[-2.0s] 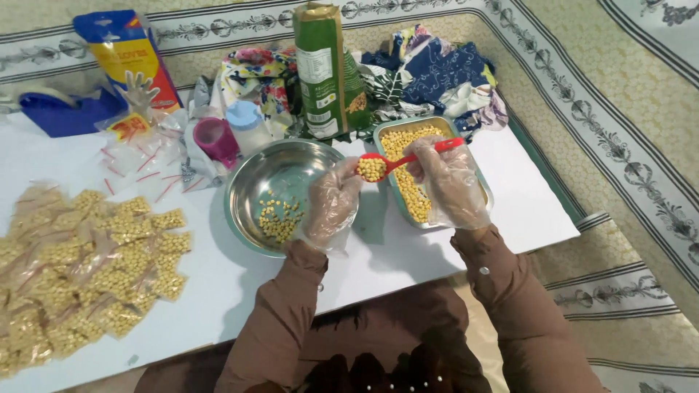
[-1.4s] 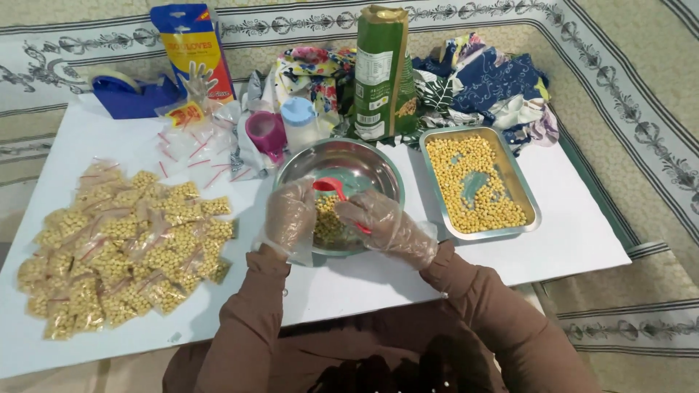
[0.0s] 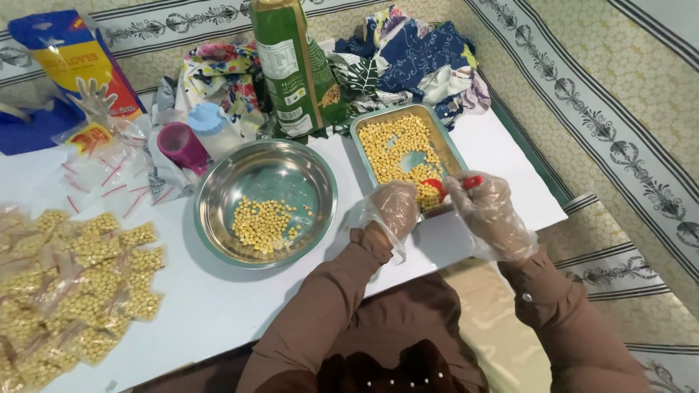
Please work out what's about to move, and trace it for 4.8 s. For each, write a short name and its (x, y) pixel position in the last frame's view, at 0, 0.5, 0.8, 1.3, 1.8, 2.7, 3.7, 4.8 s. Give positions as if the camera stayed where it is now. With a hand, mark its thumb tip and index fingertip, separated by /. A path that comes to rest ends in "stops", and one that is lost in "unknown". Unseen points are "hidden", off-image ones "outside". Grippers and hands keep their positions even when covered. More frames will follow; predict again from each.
red plastic spoon: (441, 188) (451, 179) (444, 172) (305, 174) (264, 191) (418, 154) (440, 174) (243, 213)
left hand: (403, 214)/(401, 214) (415, 193)/(414, 183) (408, 178)/(409, 166) (271, 182)/(270, 164) (240, 185)/(241, 196) (400, 209)/(388, 197) (404, 177)/(402, 167) (230, 201)/(233, 196)
right hand: (438, 181)/(440, 198) (468, 160)/(459, 170) (462, 154)/(455, 162) (323, 156)/(316, 164) (285, 212)/(272, 203) (425, 151)/(421, 144) (459, 159)/(453, 166) (258, 223)/(241, 213)

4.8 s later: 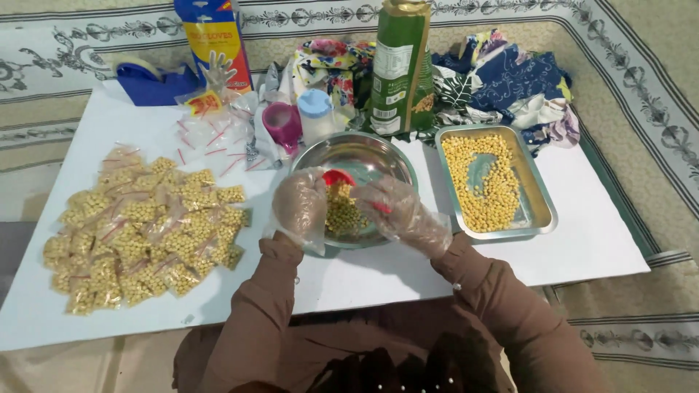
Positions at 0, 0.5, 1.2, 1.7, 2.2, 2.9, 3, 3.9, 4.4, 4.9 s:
red plastic spoon: (349, 184) (450, 147) (529, 194) (524, 197) (538, 185) (377, 173) (358, 181) (487, 158) (490, 179) (493, 166)
left hand: (321, 177)/(323, 173) (399, 164)/(401, 158) (477, 199)/(479, 186) (484, 188)/(483, 179) (483, 185)/(481, 177) (338, 168)/(340, 160) (327, 177)/(328, 170) (469, 159)/(467, 155) (456, 171)/(455, 166) (340, 112)/(303, 80)
right hand: (361, 196)/(347, 185) (453, 176)/(450, 159) (532, 215)/(531, 213) (539, 190)/(530, 195) (555, 176)/(543, 180) (380, 177)/(375, 174) (370, 198)/(357, 185) (480, 181)/(477, 173) (517, 200)/(487, 182) (387, 116)/(379, 102)

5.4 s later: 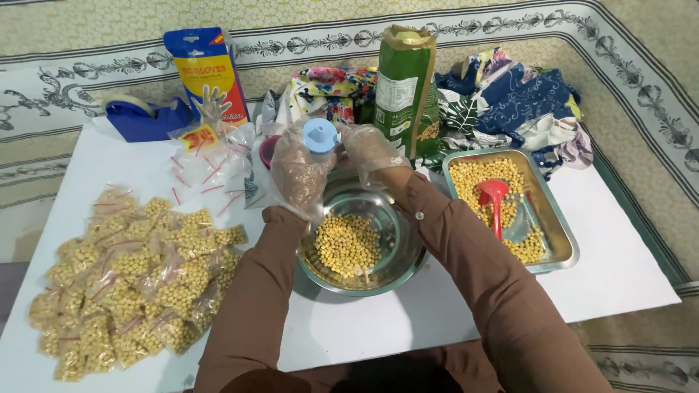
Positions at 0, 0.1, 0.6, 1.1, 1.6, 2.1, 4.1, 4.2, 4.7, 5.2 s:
squeeze bottle with blue cap: (320, 147) (324, 150) (340, 166) (339, 183) (336, 169) (318, 136) stops
heap of yellow beans: (347, 245) (347, 245) (347, 245) (347, 245) (347, 245) (347, 245) (359, 243) (355, 235) (361, 250) (358, 245)
left hand: (333, 144)/(306, 123) (341, 147)/(313, 120) (302, 195)/(299, 158) (316, 200)/(307, 165) (340, 187)/(320, 150) (344, 138)/(314, 110) (350, 222)/(342, 184) (357, 232)/(339, 192) (336, 259)/(330, 257) (337, 206)/(350, 186)
right hand: (338, 135)/(335, 138) (338, 128)/(338, 134) (318, 159)/(341, 117) (318, 183)/(342, 135) (321, 139)/(342, 125) (338, 121)/(332, 123) (348, 237)/(351, 202) (365, 254)/(353, 194) (365, 238)/(350, 233) (333, 205)/(342, 206)

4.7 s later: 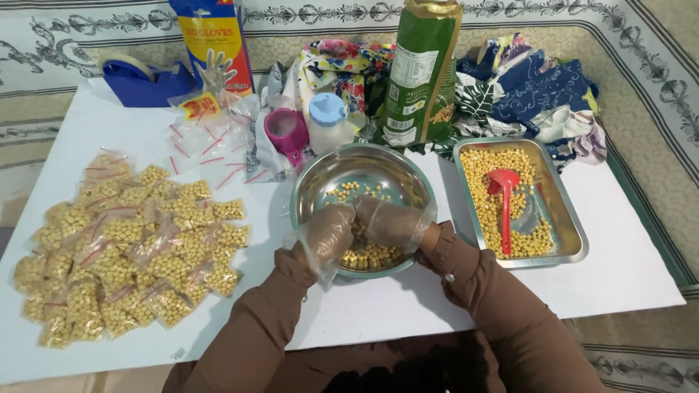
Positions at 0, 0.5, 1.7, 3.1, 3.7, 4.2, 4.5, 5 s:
heap of yellow beans: (364, 242) (364, 237) (365, 238) (365, 238) (371, 235) (362, 237) (365, 229) (363, 225)
left hand: (336, 250)/(330, 248) (343, 197)/(358, 176) (328, 210)/(337, 204) (327, 199)/(324, 192) (353, 205)/(347, 172) (349, 221)/(347, 219) (345, 190)/(347, 184) (360, 251)/(338, 197)
right hand: (370, 231)/(355, 225) (340, 195)/(349, 197) (368, 212)/(346, 209) (354, 221)/(359, 216) (354, 229)/(357, 183) (390, 204)/(381, 198) (383, 235)/(370, 237) (374, 256)/(361, 217)

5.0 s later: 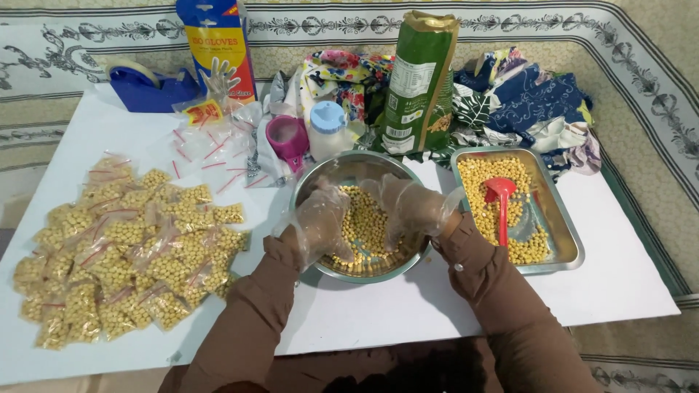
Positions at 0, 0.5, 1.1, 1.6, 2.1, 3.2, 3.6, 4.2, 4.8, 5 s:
heap of yellow beans: (364, 229) (361, 242) (366, 238) (361, 240) (364, 246) (365, 246) (367, 245) (366, 247) (366, 253) (366, 253)
left hand: (361, 256)/(340, 202) (362, 195)/(366, 194) (353, 202)/(360, 175) (330, 267)/(304, 253) (349, 198)/(360, 194) (337, 208)/(340, 198) (340, 199)/(356, 185) (360, 233)/(356, 193) (324, 237)/(327, 215) (342, 205)/(348, 202)
right hand: (375, 260)/(363, 222) (371, 228)/(361, 208) (355, 208)/(356, 198) (392, 285)/(344, 251) (372, 214)/(361, 205) (381, 220)/(383, 210) (352, 196)/(352, 195) (359, 256)/(366, 190) (356, 204)/(359, 193) (344, 197)/(363, 198)

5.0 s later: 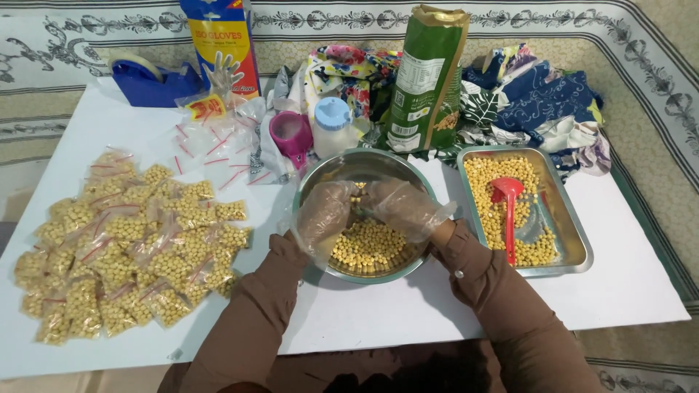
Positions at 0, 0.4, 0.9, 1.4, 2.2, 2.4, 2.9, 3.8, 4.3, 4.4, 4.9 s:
left hand: (343, 194)/(349, 192) (355, 204)/(369, 182) (357, 255)/(355, 222) (338, 209)/(343, 194) (363, 257)/(360, 218) (357, 202)/(373, 198) (353, 195)/(370, 177) (366, 227)/(350, 213) (343, 188)/(352, 189) (352, 184)/(370, 179) (358, 201)/(373, 172)
right hand: (345, 185)/(364, 187) (393, 188)/(407, 200) (412, 230)/(414, 239) (371, 195)/(368, 195) (380, 236)/(397, 188) (390, 207)/(410, 206) (364, 191)/(373, 194) (389, 246)/(393, 234) (381, 191)/(380, 197) (379, 198)/(365, 193) (375, 201)/(360, 193)

